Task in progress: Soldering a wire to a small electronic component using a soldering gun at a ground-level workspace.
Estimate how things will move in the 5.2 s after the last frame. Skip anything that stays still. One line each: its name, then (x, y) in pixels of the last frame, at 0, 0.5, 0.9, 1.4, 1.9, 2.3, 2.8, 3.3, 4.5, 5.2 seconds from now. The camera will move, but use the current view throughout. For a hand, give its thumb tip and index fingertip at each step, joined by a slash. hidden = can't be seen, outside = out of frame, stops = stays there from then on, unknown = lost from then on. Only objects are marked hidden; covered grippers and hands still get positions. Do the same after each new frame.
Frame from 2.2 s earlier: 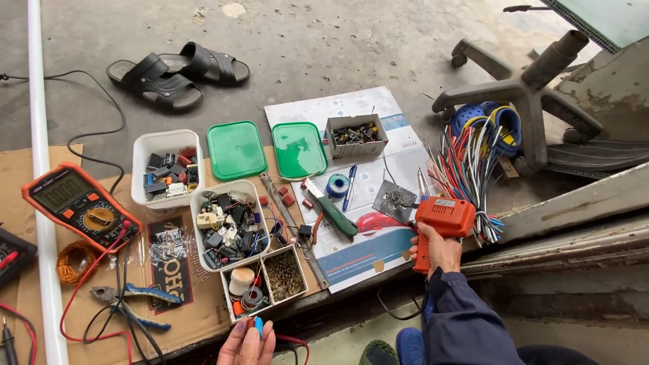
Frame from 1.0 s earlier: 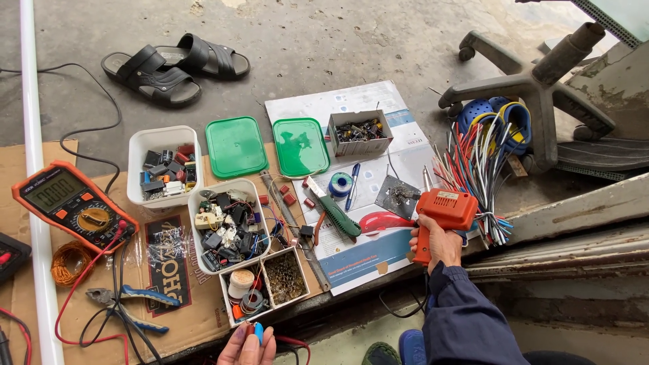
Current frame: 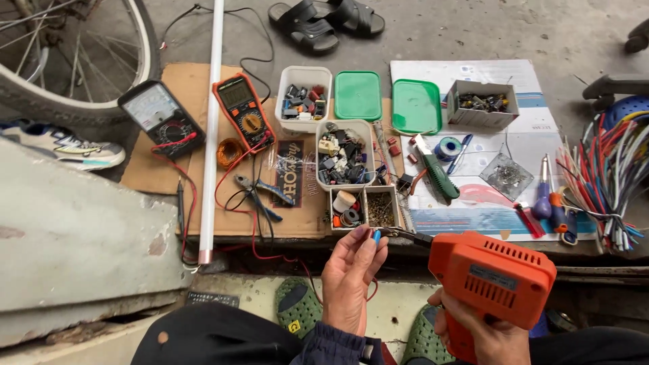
right hand: (447, 292)/(436, 292) (438, 291)/(430, 294) (437, 291)/(432, 298) (439, 289)/(433, 293) (438, 290)/(433, 290) (441, 290)/(436, 285) (447, 288)/(439, 281) (445, 290)/(441, 274) (438, 289)/(433, 294) (440, 290)/(436, 287)

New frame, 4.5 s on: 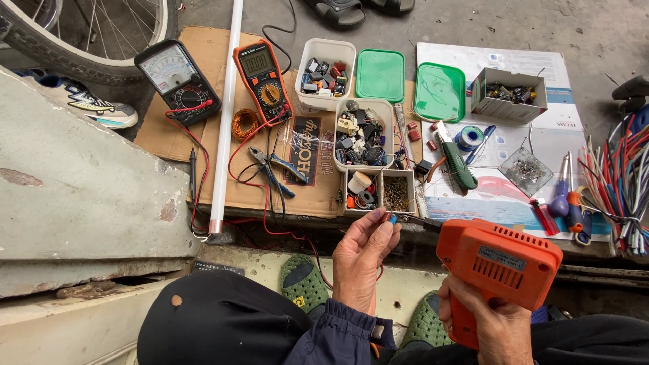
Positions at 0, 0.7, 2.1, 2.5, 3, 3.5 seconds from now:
orange soldering gun: (495, 266) (496, 266) (495, 265) (495, 266) (503, 266) (533, 261)
left hand: (387, 227)/(384, 212) (386, 227)/(384, 213) (387, 227)/(386, 214) (387, 227)/(385, 214) (385, 226)/(384, 213) (371, 223)/(382, 212)
right hand: (452, 276)/(446, 280) (454, 276)/(449, 274) (454, 274)/(447, 268) (454, 277)/(446, 278) (461, 273)/(454, 263) (492, 264)/(479, 257)

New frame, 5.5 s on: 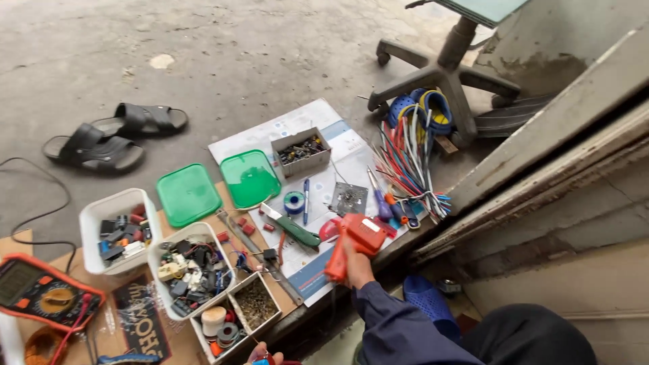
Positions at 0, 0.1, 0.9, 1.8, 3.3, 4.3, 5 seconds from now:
blue and red capacitor assembly with wire lead: (263, 361) (275, 359) (323, 362) (345, 357) (312, 363) (282, 363) (293, 362)
left hand: (253, 349)/(262, 338) (263, 352)/(270, 340) outside/(319, 344) outside/(342, 345) outside/(309, 347) outside/(275, 356) outside/(286, 362)
right hand: (342, 243)/(337, 255) (342, 276)/(354, 270) (503, 362)/(487, 345) (351, 340)/(341, 338) (330, 361)/(329, 358) (305, 360)/(301, 354) outside/(337, 361)

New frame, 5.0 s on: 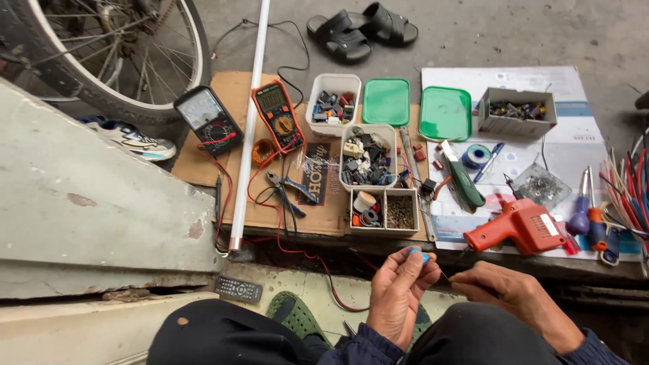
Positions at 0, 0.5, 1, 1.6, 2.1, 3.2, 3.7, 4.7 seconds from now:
blue and red capacitor assembly with wire lead: (420, 255) (226, 222) (162, 217) (79, 211) (103, 213) (286, 254) (356, 275) (354, 286)
small circuit board with knob: hidden hidden hidden hidden hidden (355, 259) (373, 267) (372, 275)
left hand: (416, 255)/(416, 251) (220, 235)/(231, 220) outside (64, 222)/(72, 200) (98, 223)/(94, 205) (287, 262)/(283, 241) (362, 285)/(356, 259) (365, 292)/(358, 275)
right hand: (459, 293)/(453, 284) (548, 204)/(542, 171) (403, 245)/(396, 249) (357, 267)/(354, 256) (331, 252)/(331, 247) (352, 264)/(354, 244) (380, 279)/(376, 260) (376, 287)/(381, 264)

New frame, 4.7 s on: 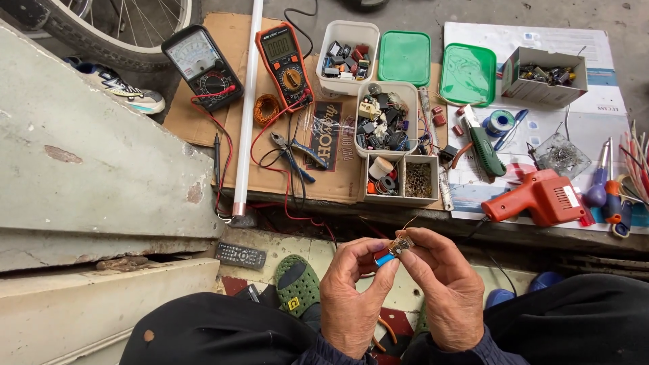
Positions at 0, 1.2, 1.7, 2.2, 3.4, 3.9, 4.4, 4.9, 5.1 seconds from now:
blue and red capacitor assembly with wire lead: (383, 257) (380, 260) (384, 258) (371, 255) (365, 244) (376, 243) (392, 242) stops
small circuit board with knob: (401, 245) (396, 248) (402, 248) (365, 231) (375, 235) (389, 233) (410, 231) (418, 233) (416, 233)
left hand: (395, 263)/(388, 245) (395, 262)/(389, 246) (400, 260)/(394, 244) (358, 248)/(376, 238) (374, 244)/(370, 233) unknown
right hand: (404, 257)/(408, 233) (406, 255)/(403, 233) (420, 253)/(409, 234) (434, 240)/(419, 227) (425, 240)/(411, 230) unknown

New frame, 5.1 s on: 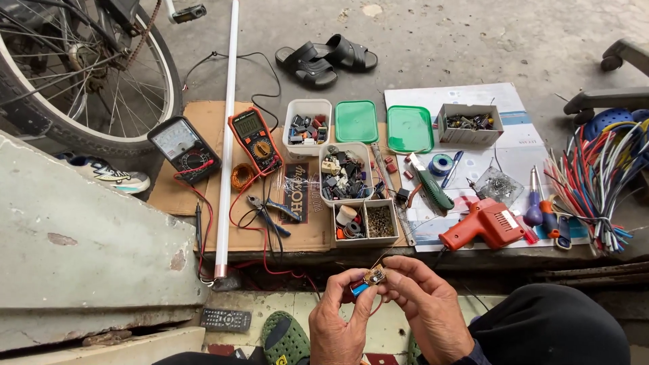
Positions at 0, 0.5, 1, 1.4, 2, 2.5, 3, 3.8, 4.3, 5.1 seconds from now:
right hand: (390, 274)/(384, 262) (392, 276)/(385, 266) (377, 284)/(378, 263) (384, 283)/(386, 263) (385, 282)/(385, 252) (379, 289)/(391, 245) (385, 284)/(390, 249) (382, 294)/(375, 273) (385, 292)/(376, 270) (383, 288)/(376, 271)

